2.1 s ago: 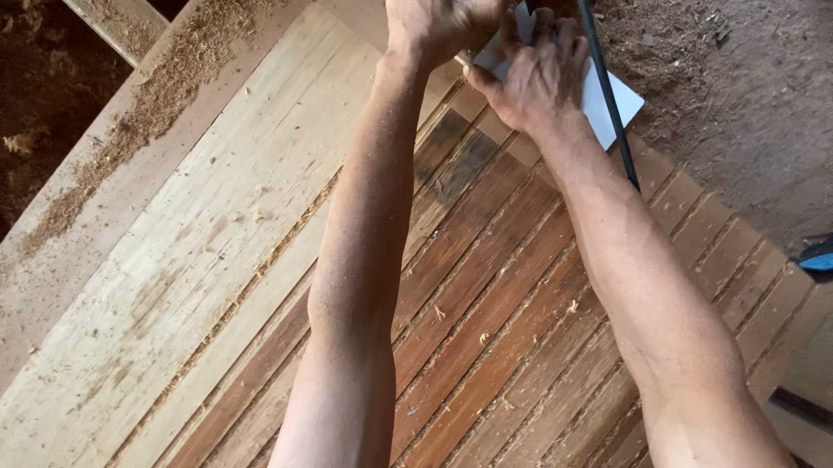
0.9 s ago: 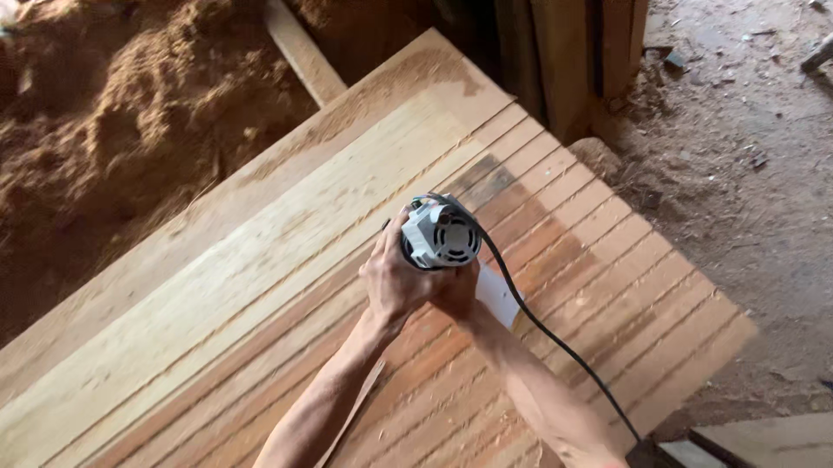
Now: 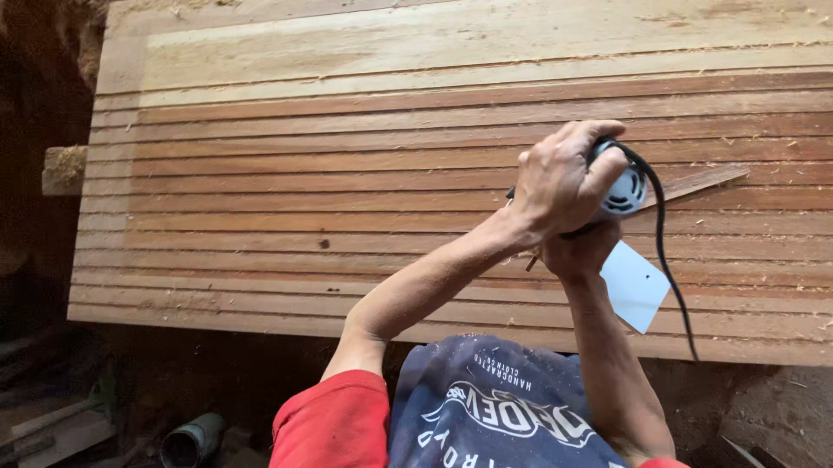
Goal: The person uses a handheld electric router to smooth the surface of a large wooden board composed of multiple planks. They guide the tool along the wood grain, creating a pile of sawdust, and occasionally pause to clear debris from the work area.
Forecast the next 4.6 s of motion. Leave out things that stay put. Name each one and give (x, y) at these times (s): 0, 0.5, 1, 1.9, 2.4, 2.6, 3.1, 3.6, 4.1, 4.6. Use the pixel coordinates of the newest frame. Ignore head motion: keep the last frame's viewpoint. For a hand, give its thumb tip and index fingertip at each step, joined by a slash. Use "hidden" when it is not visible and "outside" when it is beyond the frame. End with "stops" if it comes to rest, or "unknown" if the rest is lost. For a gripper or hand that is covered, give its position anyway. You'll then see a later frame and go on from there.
gray electric trim router with white guide plate: (601, 190) (555, 214) (490, 323) (195, 219) (106, 242) (80, 264) (5, 321) (45, 274) (74, 185) (34, 148)
clump of wood shavings: hidden (503, 234) (470, 300) (170, 177) (217, 95) stops
left hand: (622, 155)/(617, 124) (397, 231)/(399, 214) (410, 355)/(394, 328) (49, 171)/(63, 174) (118, 180)/(146, 165) (50, 233)/(92, 210) (28, 219)/(52, 213) (104, 123)/(114, 125) (137, 79)/(144, 92) (136, 79)/(142, 84)
right hand: (605, 195)/(589, 163) (536, 224)/(555, 206) (481, 336)/(504, 319) (183, 227)/(205, 210) (92, 253)/(119, 227) (64, 275)/(96, 250) outside/(23, 313) (26, 280)/(64, 270) (52, 187)/(94, 185) (15, 154)/(46, 147)

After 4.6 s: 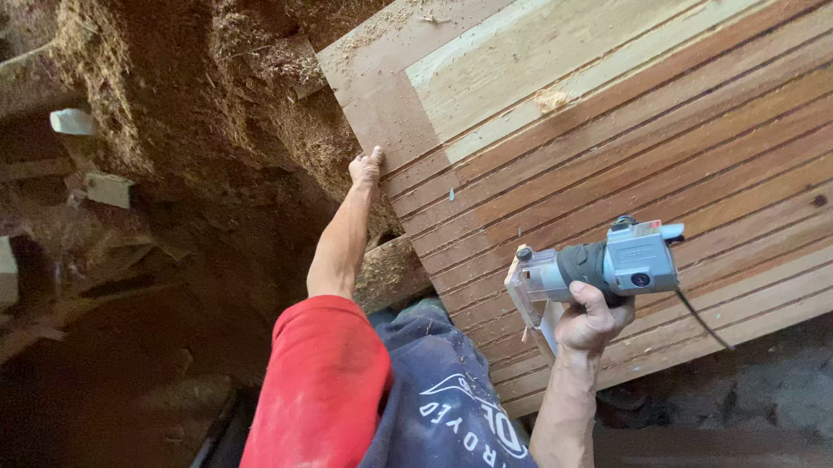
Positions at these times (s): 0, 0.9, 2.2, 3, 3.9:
gray electric trim router with white guide plate: (599, 269) (448, 360) (503, 290) (512, 274) (376, 210)
left hand: (383, 142)/(371, 146) (411, 219)/(418, 195) (570, 283)/(564, 261) (513, 308)/(520, 209) (380, 245)/(394, 209)
right hand: (581, 288)/(605, 260) (415, 372)/(452, 342) (473, 293)/(504, 266) (476, 272)/(518, 261) (375, 318)/(425, 266)

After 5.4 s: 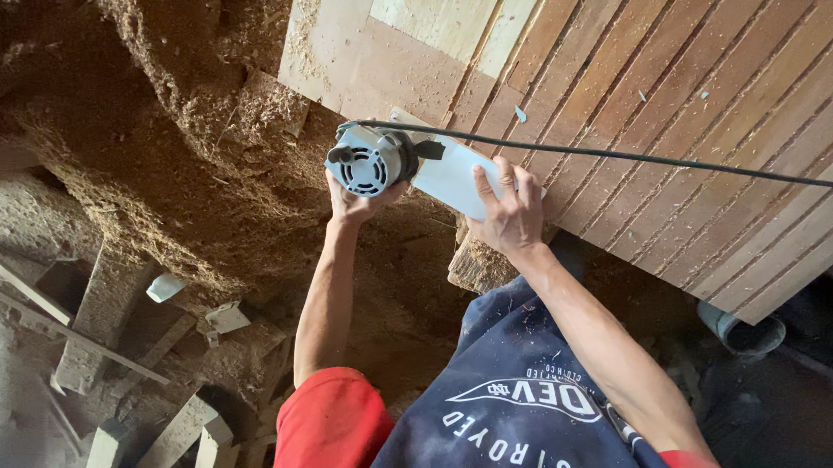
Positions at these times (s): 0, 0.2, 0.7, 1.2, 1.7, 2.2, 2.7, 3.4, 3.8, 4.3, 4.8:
gray electric trim router with white guide plate: (372, 161) (373, 158) (372, 171) (376, 162) (378, 155) (386, 142) (391, 134) (411, 86) (419, 63) (433, 30) outside
left hand: (401, 183)/(373, 135) (403, 179)/(376, 141) (400, 190)/(372, 155) (407, 179)/(383, 154) (408, 173)/(381, 143) (415, 165)/(382, 121) (417, 152)/(391, 120) (437, 108)/(410, 66) (445, 82)/(422, 46) (461, 52)/(434, 18) (473, 20)/outside
right hand: (469, 211)/(478, 167) (474, 212)/(473, 172) (473, 216)/(467, 179) (451, 207)/(463, 164) (447, 197)/(457, 156) (451, 188)/(464, 146) (438, 176)/(454, 131) (455, 136)/(473, 80) (462, 118)/(484, 61) (476, 95)/(500, 33) (484, 76)/(513, 11)

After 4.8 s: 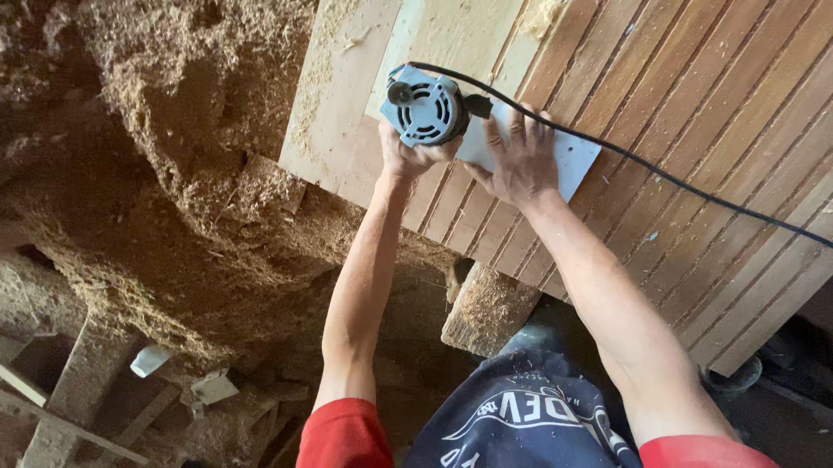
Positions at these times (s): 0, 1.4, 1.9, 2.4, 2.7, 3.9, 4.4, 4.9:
gray electric trim router with white guide plate: (427, 110) outside outside outside outside outside outside outside
left hand: (458, 133)/(438, 102) (511, 15)/outside outside outside outside outside outside outside
right hand: (468, 166)/(490, 115) (523, 70)/outside (539, 28)/outside outside outside outside outside outside

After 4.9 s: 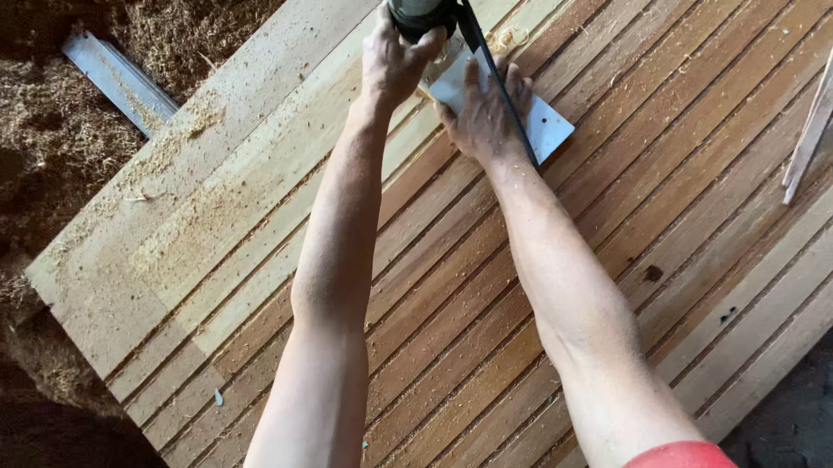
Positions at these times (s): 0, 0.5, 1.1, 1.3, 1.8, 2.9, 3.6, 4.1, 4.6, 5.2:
gray electric trim router with white guide plate: (424, 16) outside outside outside outside outside outside outside outside outside
left hand: (437, 31)/(416, 6) (457, 18)/outside outside outside outside outside outside outside outside outside
right hand: (439, 102)/(478, 56) (454, 88)/(491, 41) (482, 56)/(520, 10) (488, 50)/(526, 5) (501, 34)/outside (535, 6)/outside outside outside outside outside

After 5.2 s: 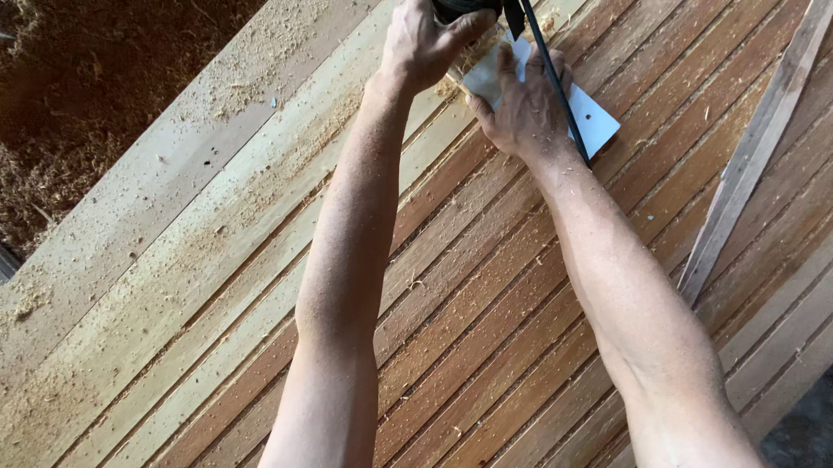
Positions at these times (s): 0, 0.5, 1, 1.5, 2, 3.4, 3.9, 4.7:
gray electric trim router with white guide plate: (466, 10) outside outside outside outside outside outside outside
left hand: (487, 26)/outside (514, 1)/outside outside outside outside outside outside outside
right hand: (472, 98)/(512, 41) (491, 79)/(528, 23) (504, 68)/(540, 9) (520, 49)/outside (542, 27)/outside outside outside outside

